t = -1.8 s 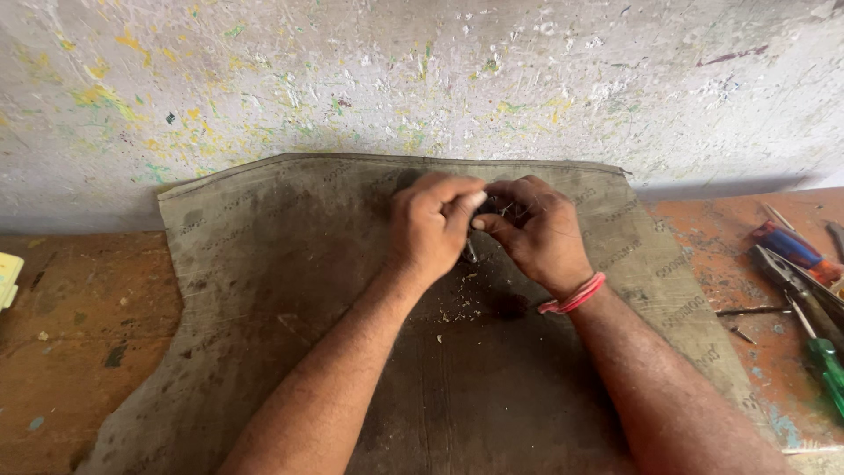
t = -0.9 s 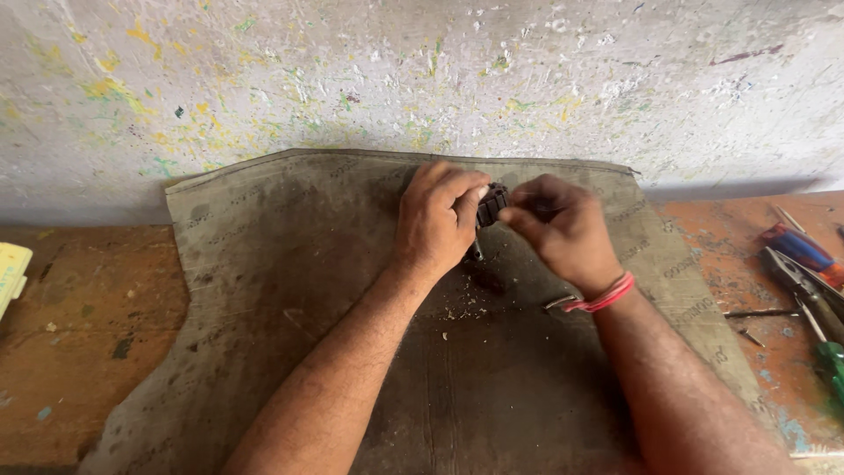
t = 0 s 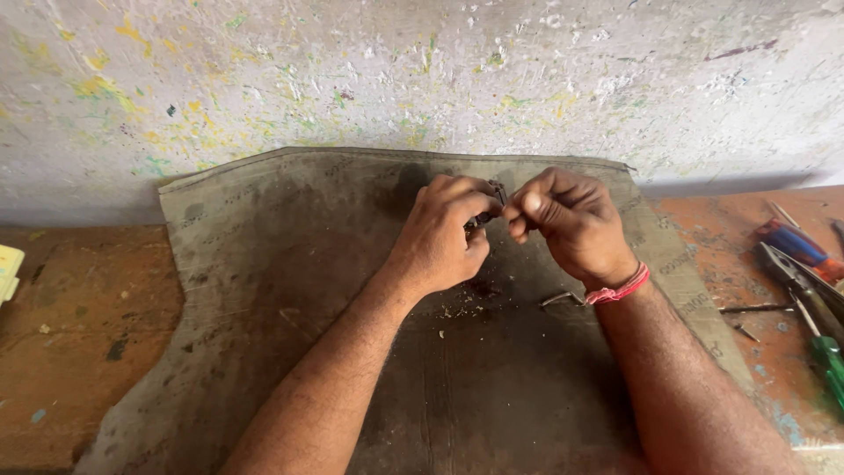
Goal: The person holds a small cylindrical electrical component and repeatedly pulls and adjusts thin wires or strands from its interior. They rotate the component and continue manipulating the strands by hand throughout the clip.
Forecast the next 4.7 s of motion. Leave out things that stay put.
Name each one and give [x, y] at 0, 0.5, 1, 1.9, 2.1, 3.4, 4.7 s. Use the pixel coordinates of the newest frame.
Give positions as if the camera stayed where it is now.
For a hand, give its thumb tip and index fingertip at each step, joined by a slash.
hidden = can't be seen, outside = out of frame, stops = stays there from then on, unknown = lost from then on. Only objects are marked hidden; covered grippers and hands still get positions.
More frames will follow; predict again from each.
tangled bundle of thin copper wire: [483, 289] [483, 289] [483, 289] [483, 289] [483, 289] [515, 300] hidden
left hand: [474, 232]/[490, 213] [502, 211]/[507, 202] [464, 227]/[483, 211] [483, 214]/[482, 189] [482, 214]/[486, 191] [512, 243]/[501, 260] [518, 237]/[501, 255]
right hand: [534, 198]/[528, 204] [498, 206]/[488, 191] [522, 205]/[514, 215] [508, 183]/[519, 183] [516, 252]/[530, 256] [679, 157]/[701, 122] [604, 239]/[591, 137]

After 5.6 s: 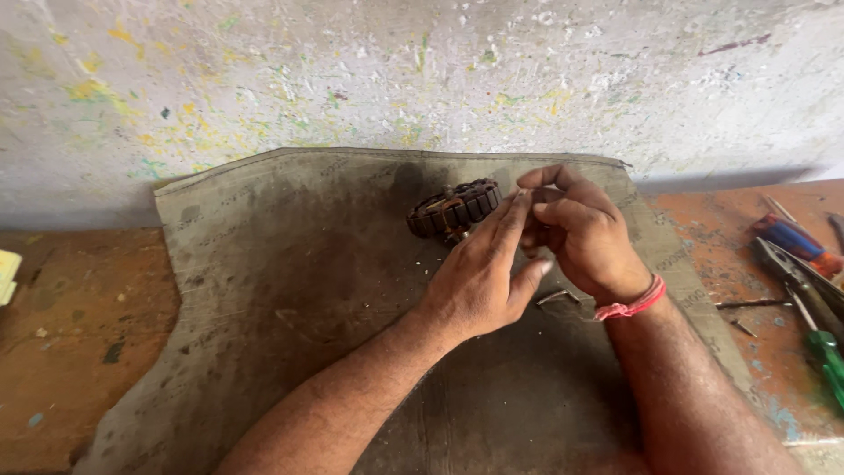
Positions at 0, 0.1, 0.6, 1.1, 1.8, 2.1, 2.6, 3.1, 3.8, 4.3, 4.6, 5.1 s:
green-handled screwdriver: [824, 351] [824, 351] [824, 351] [824, 351] [824, 351] [824, 351] [824, 351] [824, 351] [824, 351] [807, 349] outside hidden
left hand: [545, 268]/[522, 193] [536, 257]/[516, 194] [498, 217]/[501, 204] [501, 247]/[516, 214] [497, 229]/[499, 241] [484, 211]/[492, 223] [528, 259]/[512, 194] [499, 233]/[508, 217] [511, 261]/[523, 228] stops
right hand: [546, 208]/[526, 186] [543, 216]/[519, 183] [494, 294]/[488, 217] [514, 274]/[507, 268] [526, 216]/[542, 167] [494, 256]/[489, 223] [520, 205]/[511, 218] [522, 221]/[528, 181] [783, 347]/[821, 340] [786, 358]/[808, 347] outside unknown

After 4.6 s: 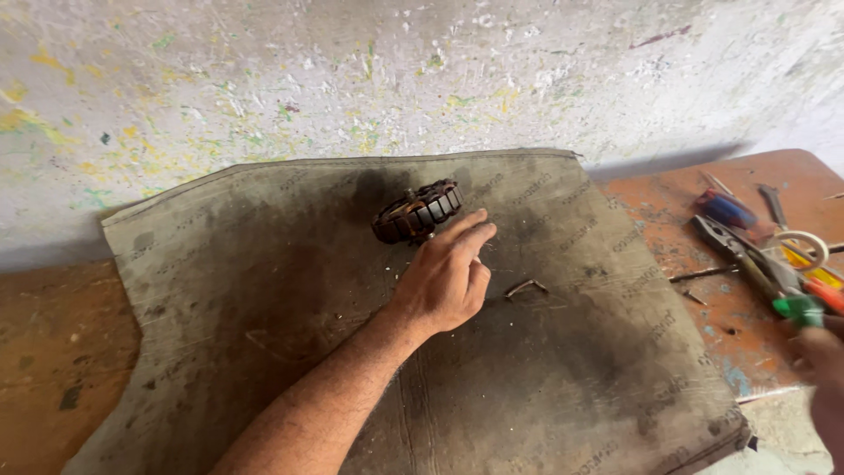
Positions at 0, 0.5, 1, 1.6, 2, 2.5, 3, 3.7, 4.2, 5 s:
left hand: [474, 259]/[486, 226] [471, 259]/[483, 228] [480, 247]/[485, 221] [460, 219]/[460, 213] [462, 221]/[456, 193] [484, 231]/[469, 195] [447, 207]/[443, 204] [477, 253]/[485, 249] [474, 239]/[469, 239] [454, 221]/[452, 218]

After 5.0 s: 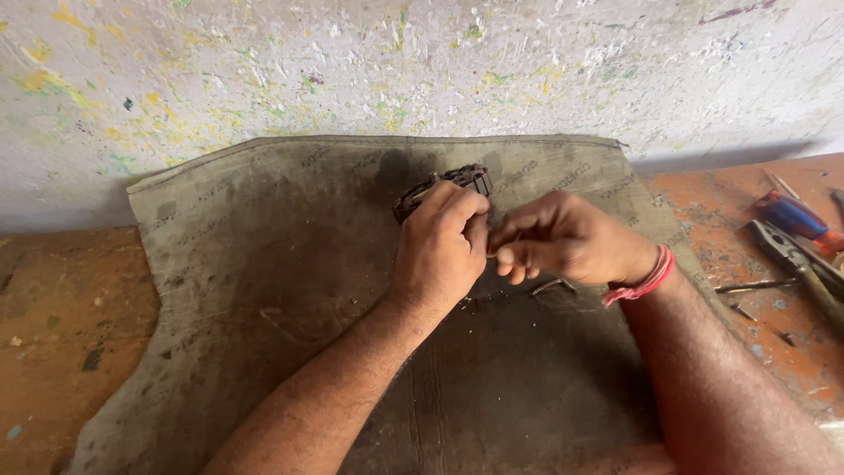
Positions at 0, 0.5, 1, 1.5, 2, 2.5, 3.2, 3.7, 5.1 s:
tangled bundle of thin copper wire: hidden [472, 290] [472, 290] [472, 290] [472, 290] [472, 290] [490, 268] [491, 276] hidden
left hand: [480, 213]/[478, 210] [488, 235]/[485, 231] [474, 205]/[467, 203] [500, 240]/[498, 230] [471, 209]/[470, 206] [480, 306]/[467, 276] [500, 248]/[490, 246] [507, 295]/[490, 278] [487, 273]/[462, 273]
right hand: [505, 255]/[492, 259] [528, 218]/[494, 187] [496, 253]/[495, 243] [501, 211]/[503, 223] [493, 226]/[472, 226] [518, 254]/[505, 239] [499, 278]/[514, 263] [505, 279]/[510, 275] [519, 203]/[513, 194]

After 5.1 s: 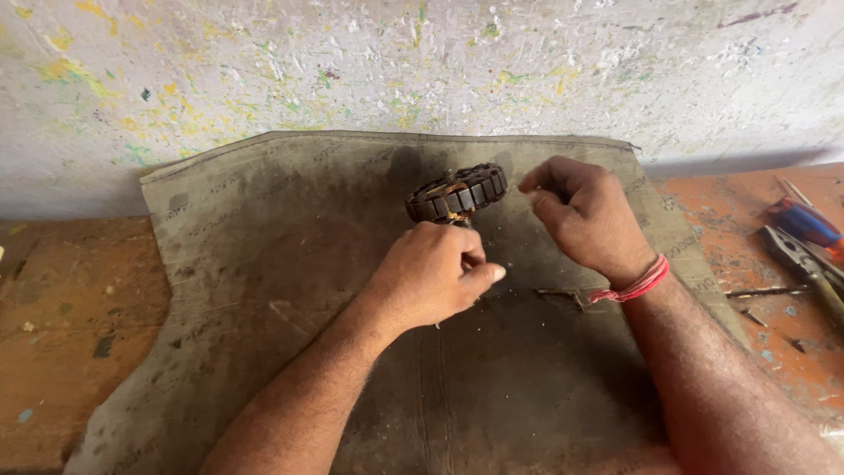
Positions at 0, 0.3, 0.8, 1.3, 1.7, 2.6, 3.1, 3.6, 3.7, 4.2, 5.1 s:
round slotted motor stator with shaft: [455, 194] [462, 192] [475, 189] [482, 188] [489, 187] [468, 192] stops
left hand: [500, 270]/[474, 270] [463, 214]/[453, 192] [474, 172]/[470, 176] [509, 177]/[505, 175] [491, 192]/[491, 177] [463, 210]/[471, 179] [474, 206]/[469, 167] [467, 211]/[465, 169] [467, 211]/[465, 171] stops
right hand: [533, 202]/[527, 193] [494, 213]/[502, 203] [500, 204]/[506, 191] [507, 205]/[511, 185] [505, 206]/[510, 205] [488, 239]/[487, 243] [509, 184]/[504, 192] [590, 142]/[583, 160] [557, 165]/[552, 181] [491, 221]/[484, 226] [482, 248]/[492, 235]

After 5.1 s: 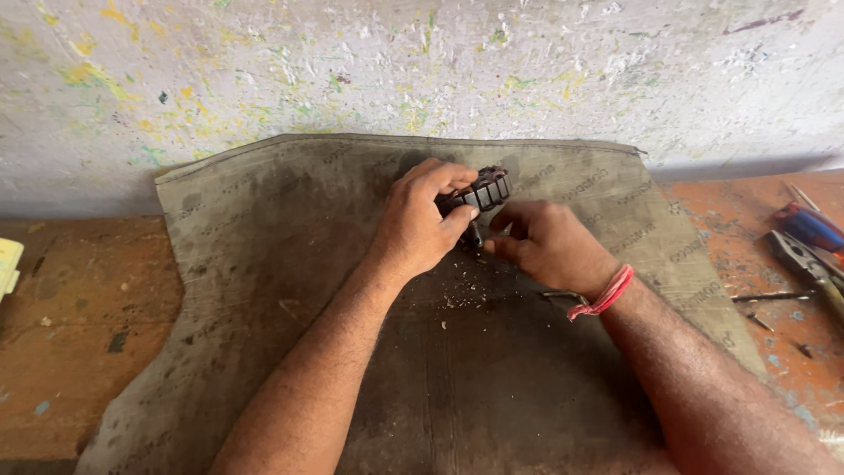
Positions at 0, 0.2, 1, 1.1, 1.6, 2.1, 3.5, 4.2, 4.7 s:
right hand: [487, 247]/[496, 234] [491, 218]/[492, 221] [573, 145]/[566, 171] [559, 151]/[558, 170] [516, 207]/[515, 214] [575, 149]/[570, 178] [489, 242]/[491, 231] [525, 190]/[523, 203] [521, 188]/[508, 189]

